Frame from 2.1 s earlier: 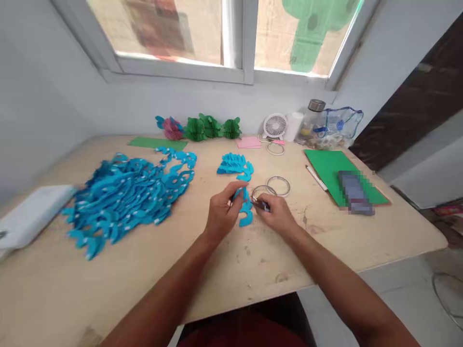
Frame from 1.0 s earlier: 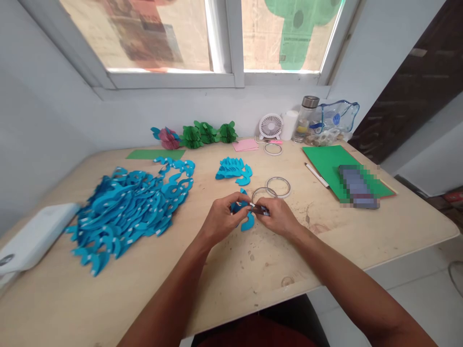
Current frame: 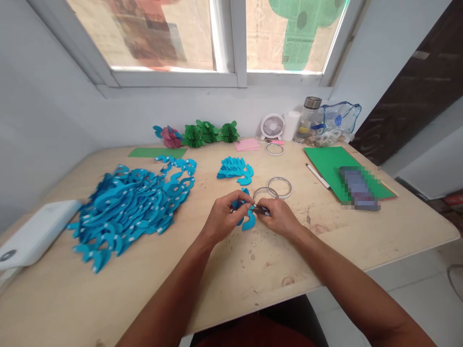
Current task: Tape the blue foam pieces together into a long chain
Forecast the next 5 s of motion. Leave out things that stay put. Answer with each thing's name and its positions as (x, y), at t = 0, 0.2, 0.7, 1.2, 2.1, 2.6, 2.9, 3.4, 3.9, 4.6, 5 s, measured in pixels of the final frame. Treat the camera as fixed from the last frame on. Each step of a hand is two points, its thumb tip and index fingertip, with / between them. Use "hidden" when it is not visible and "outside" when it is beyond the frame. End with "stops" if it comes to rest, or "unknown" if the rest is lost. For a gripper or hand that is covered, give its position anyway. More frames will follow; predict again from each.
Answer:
blue utility knife: (261, 210) (262, 211) (262, 212) (261, 212) (260, 214) (258, 220) stops
curved blue foam piece: (240, 203) (239, 204) (244, 203) (244, 203) (240, 205) (245, 211) (245, 211) (245, 209) (247, 210) stops
left hand: (251, 205)/(253, 205) (249, 202)/(248, 196) (255, 211)/(252, 198) (255, 210)/(252, 197) (249, 210)/(250, 198) (247, 218)/(255, 208) (247, 217)/(256, 210) (247, 215)/(254, 207) (249, 211)/(255, 206) (249, 213)/(258, 212) (245, 208)/(253, 205)

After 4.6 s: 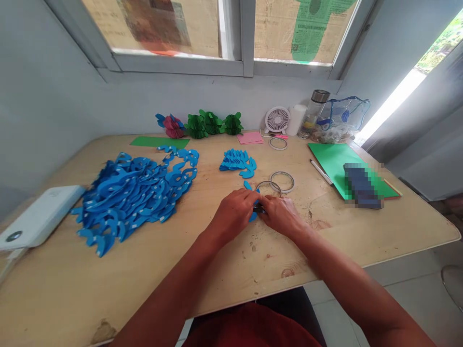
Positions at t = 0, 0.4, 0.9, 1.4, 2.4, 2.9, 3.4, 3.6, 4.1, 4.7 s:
curved blue foam piece: (255, 203) (253, 202) (251, 203) (251, 203) (253, 203) (254, 204) (257, 203) (257, 203) (251, 201) (246, 199)
left hand: (251, 206)/(260, 205) (247, 201)/(256, 199) (247, 201)/(254, 202) (250, 205)/(256, 204) (251, 206)/(256, 206) (250, 205)/(255, 208) (253, 206)/(257, 209) (251, 206)/(256, 209) (248, 205)/(254, 203) (245, 199)/(248, 197)

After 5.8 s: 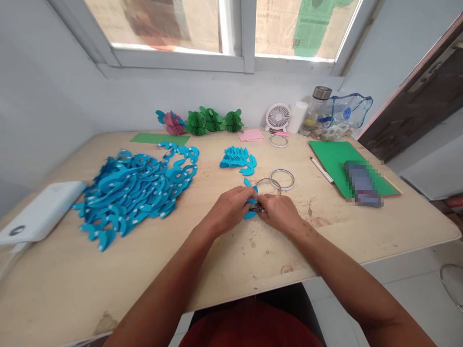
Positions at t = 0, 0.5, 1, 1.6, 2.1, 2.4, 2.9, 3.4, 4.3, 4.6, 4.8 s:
curved blue foam piece: (252, 201) (253, 202) (252, 200) (247, 197) (246, 197) (246, 198) (246, 197) (246, 197) (245, 196) stops
left hand: (248, 203)/(255, 203) (250, 203)/(253, 206) (247, 202)/(252, 202) (245, 202)/(249, 199) (245, 201)/(247, 198) (245, 203)/(246, 199) (244, 203)/(246, 200) (242, 204)/(246, 201) (242, 202)/(244, 200) stops

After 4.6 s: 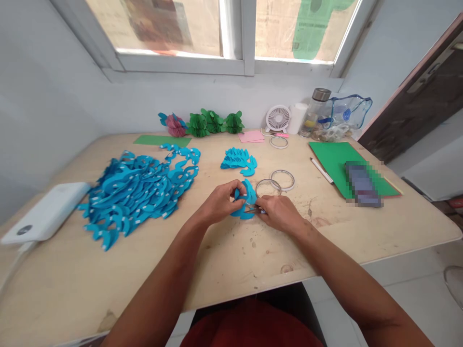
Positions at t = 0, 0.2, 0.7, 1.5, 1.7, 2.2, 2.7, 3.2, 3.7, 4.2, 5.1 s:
blue utility knife: (259, 210) (259, 210) (261, 210) (285, 178) (286, 180) (292, 187) stops
left hand: (242, 202)/(244, 199) (241, 200)/(243, 199) (244, 199)/(243, 197) (256, 197)/(249, 193) (255, 195)/(248, 191) (254, 194)/(246, 189) (256, 195)/(248, 190) (257, 195)/(249, 191) (257, 196)/(251, 192) (257, 196)/(251, 192) (255, 192)/(251, 186)
right hand: (258, 211)/(259, 211) (258, 212)/(258, 211) (261, 212)/(259, 210) (282, 182)/(284, 176) (284, 182)/(286, 176) (262, 192)/(259, 194) (259, 195)/(258, 198) (258, 197)/(259, 200) stops

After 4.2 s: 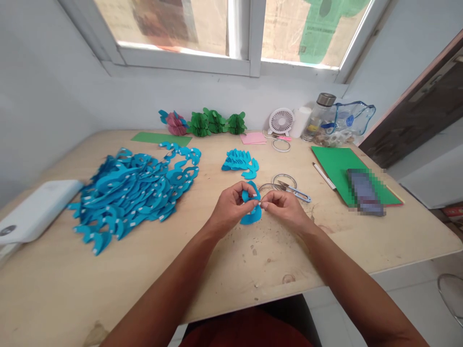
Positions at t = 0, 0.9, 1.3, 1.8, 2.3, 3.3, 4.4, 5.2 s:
left hand: (261, 202)/(254, 198) (259, 199)/(255, 191) (257, 199)/(255, 190) (257, 204)/(256, 188) (259, 196)/(248, 175) (258, 199)/(253, 186) stops

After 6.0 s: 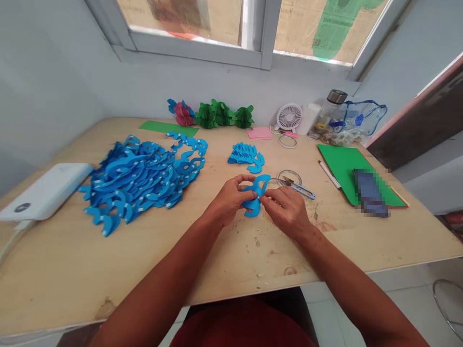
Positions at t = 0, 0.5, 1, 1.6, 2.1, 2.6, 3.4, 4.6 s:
curved blue foam piece: (258, 191) (258, 191) (259, 188) (264, 186) (259, 193) (257, 194) (267, 207) (266, 207)
left hand: (262, 196)/(258, 181) (262, 195)/(259, 179) (264, 192)/(257, 175) (269, 193)/(261, 175) (268, 190)/(261, 172) (264, 186)/(254, 171) (276, 201)/(274, 187) (273, 200)/(272, 182)
right hand: (266, 202)/(260, 203) (267, 200)/(261, 201) (272, 195)/(266, 193) (268, 195)/(270, 200) (266, 202)/(269, 207) (268, 195)/(267, 203) (278, 185)/(276, 185) (274, 190)/(278, 195)

